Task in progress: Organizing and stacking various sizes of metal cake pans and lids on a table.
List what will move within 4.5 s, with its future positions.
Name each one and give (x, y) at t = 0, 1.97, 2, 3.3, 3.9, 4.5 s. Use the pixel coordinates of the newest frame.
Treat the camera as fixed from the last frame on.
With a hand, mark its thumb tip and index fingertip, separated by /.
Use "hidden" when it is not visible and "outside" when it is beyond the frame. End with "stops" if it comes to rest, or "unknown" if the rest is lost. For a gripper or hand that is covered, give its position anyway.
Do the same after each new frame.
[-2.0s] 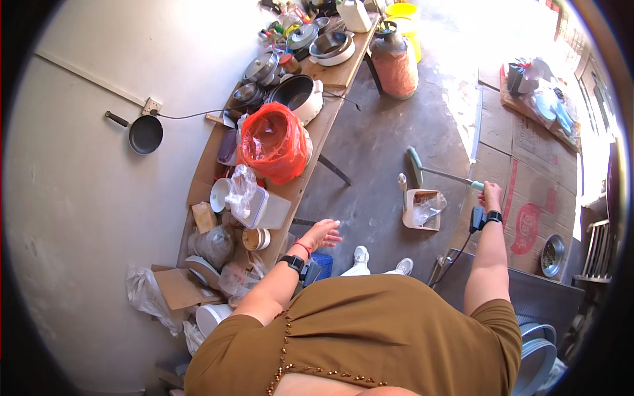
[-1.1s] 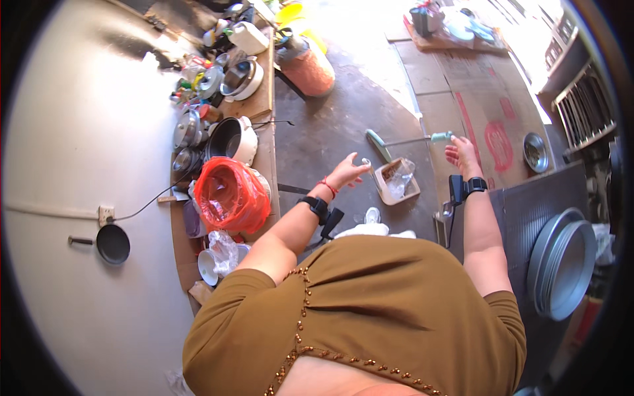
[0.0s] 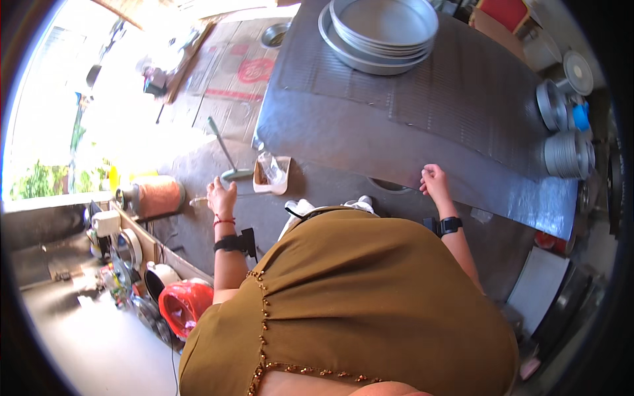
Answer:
tall stack of metal cake pans: (565, 154) (586, 166) (586, 167) (568, 160) (568, 161) (569, 173)
left hand: (234, 183)/(217, 177) (439, 129)/(430, 104) (439, 128)/(430, 103) (568, 156)/(552, 148) (563, 155)/(550, 154) (559, 159)/(547, 160)
right hand: (423, 170)/(423, 168) (571, 173)/(574, 165) (571, 174)/(574, 166) (582, 173)/(569, 165) (573, 171)/(567, 169) (574, 194)/(566, 190)

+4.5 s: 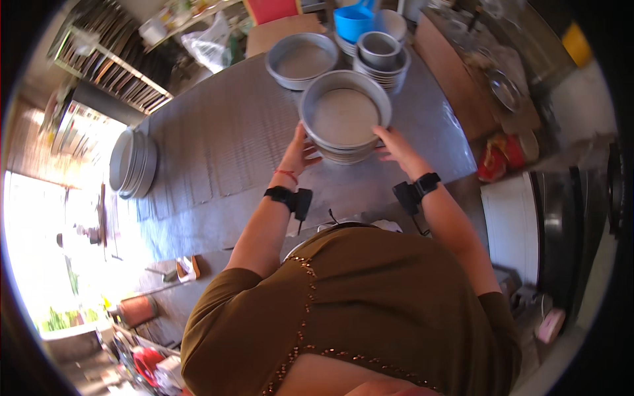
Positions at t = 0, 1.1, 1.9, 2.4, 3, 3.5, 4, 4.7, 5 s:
tall stack of metal cake pans: (346, 115) (400, 137) (414, 115) (415, 122) (432, 137) (449, 86) stops
nested blue plastic scoops: (353, 22) (353, 22) (353, 22) (353, 22) (353, 22) (358, 24) (357, 24) (378, 28) (383, 30)
small flat metal disc: (390, 25) (390, 25) (390, 25) (390, 25) (390, 25) (390, 25) (391, 24) outside outside
left hand: (300, 123)/(313, 130) (395, 167)/(405, 172) (441, 144)/(431, 144) (437, 156)/(422, 155) (445, 176)/(434, 179) (491, 150)/(482, 162) (398, 40)/(388, 38) (429, 7)/(427, 9) outside
right hand: (377, 128)/(380, 131) (447, 124)/(443, 120) (441, 85)/(432, 87) (438, 90)/(425, 90) (410, 16)/(400, 17) (360, 16)/(344, 20) (371, 21)/(365, 29) (372, 17)/(369, 24) outside/(328, 2)

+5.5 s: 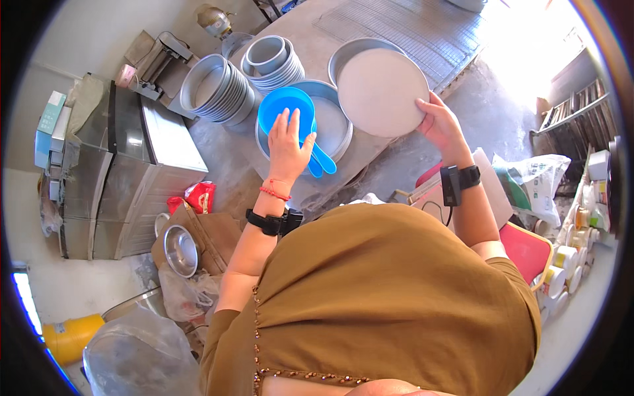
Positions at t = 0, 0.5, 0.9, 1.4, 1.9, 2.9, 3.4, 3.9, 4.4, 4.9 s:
small flat metal disc: (383, 93) (405, 78) (407, 35) (448, 89) (431, 69) (420, 76) (421, 70) stops
round metal cake pan ring: (359, 57) (359, 57) (359, 57) (359, 57) (359, 57) (359, 57) (359, 57) (370, 78) (370, 74) (373, 70)
left hand: (311, 134)/(297, 111) (309, 157)/(299, 143) (318, 126)/(311, 114) (380, 113)/(373, 93) (388, 97)/(375, 100) (403, 98)/(392, 102) (371, 107)/(363, 111) (368, 127)/(356, 137) (366, 121)/(363, 130) (365, 118)/(367, 123)
right hand: (418, 100)/(410, 87) (437, 85)/(432, 77) (431, 43)/(426, 37) (466, 100)/(463, 92) (448, 72)/(442, 67) (434, 68)/(435, 71) (417, 54)/(418, 56) (388, 67)/(392, 70) stops

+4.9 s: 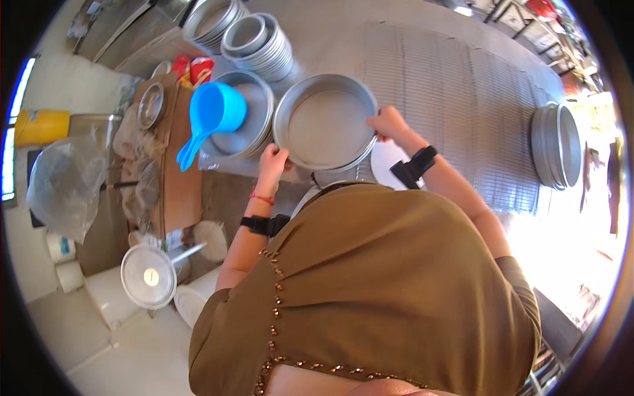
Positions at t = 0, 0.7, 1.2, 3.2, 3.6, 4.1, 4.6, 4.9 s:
round metal cake pan ring: (326, 122) (382, 94) (436, 73) (485, 107) (487, 114) (489, 113) (507, 84) (501, 89)
round metal pan base: (326, 127) (372, 87) (424, 115) (519, 50) (516, 51) (510, 46) (505, 41) (504, 39)
left hand: (287, 149)/(285, 155) (352, 108)/(313, 80) (408, 100)/(386, 48) (446, 120)/(432, 81) (452, 132)/(439, 91) (455, 132)/(441, 92) (479, 94)/(468, 53) (477, 104)/(461, 61)
right hand: (370, 122)/(377, 130) (420, 104)/(411, 107) (474, 106)/(445, 101) (527, 40)/(526, 40) (521, 37)/(520, 39) (515, 32)/(514, 33) (509, 29)/(513, 18) (509, 27)/(509, 14)

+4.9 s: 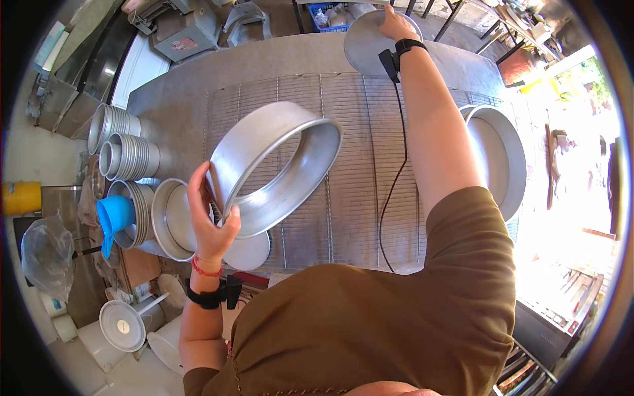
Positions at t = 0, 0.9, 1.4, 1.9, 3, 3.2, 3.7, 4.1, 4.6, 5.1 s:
round metal cake pan ring: (275, 169) (269, 181) (274, 163) (372, 70) (381, 59) stops
round metal pan base: (381, 44) (376, 43) (377, 57) stops
round metal cake pan ring: (176, 220) (176, 220) (176, 220) (176, 220) (183, 219) (185, 215) (188, 211) (191, 191) (255, 197) (266, 195)
round metal pan base: (181, 218) (181, 218) (181, 218) (181, 218) (188, 220) (190, 217) (192, 213) (184, 196) (251, 205) (278, 207)
left hand: (234, 208)/(203, 166) (234, 218)/(207, 179) (230, 192)/(208, 157) (246, 195)/(236, 178) (208, 251)/(208, 257) (186, 245)/(203, 248) (199, 247)/(205, 242) (188, 229)/(186, 219) (222, 224)/(191, 199) (252, 221)/(212, 196)
right hand: (385, 25)/(386, 5) (381, 57)/(380, 51) (354, 125)/(338, 121) (396, 109)/(393, 113) (366, 129)/(363, 137) (284, 216)/(288, 212) (264, 215)/(275, 203) (227, 206)/(235, 183) (293, 176)/(279, 168) (336, 180)/(307, 178)

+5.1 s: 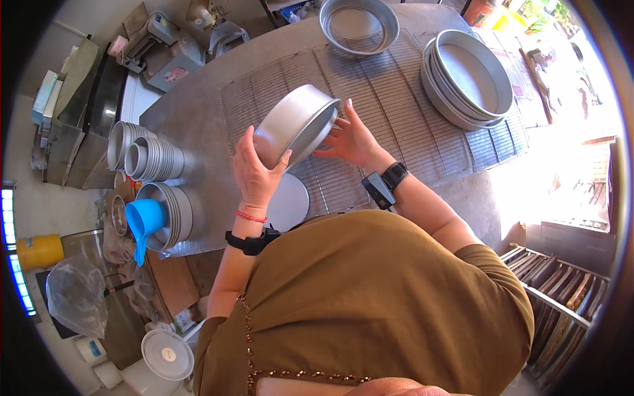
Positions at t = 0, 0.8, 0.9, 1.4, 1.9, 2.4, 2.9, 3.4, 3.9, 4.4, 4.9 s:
round metal cake pan ring: (296, 126) (269, 140) (269, 139) (265, 142) (265, 140) (266, 139) (272, 138) (368, 70) (385, 59) stops
round metal pan base: (308, 136) (391, 63) (389, 54) (377, 54) (379, 48) stops
left hand: (288, 150)/(251, 127) (256, 155)/(223, 144) (255, 155)/(223, 145) (249, 162)/(218, 154) (247, 162)/(217, 155) (247, 160)/(217, 153) (246, 160)/(222, 148) (332, 74)/(318, 59) (357, 56)/(341, 45) (299, 129)/(283, 117) (268, 207)/(253, 209)
right hand: (350, 102)/(326, 120) (428, 59)/(423, 58) (424, 49)/(422, 53) (395, 34)/(398, 39) (392, 24)/(396, 32) (377, 16)/(381, 22) (391, 21)/(397, 15) (420, 106)/(415, 105) (429, 133)/(423, 130) (390, 133)/(385, 131) (319, 180)/(319, 182)

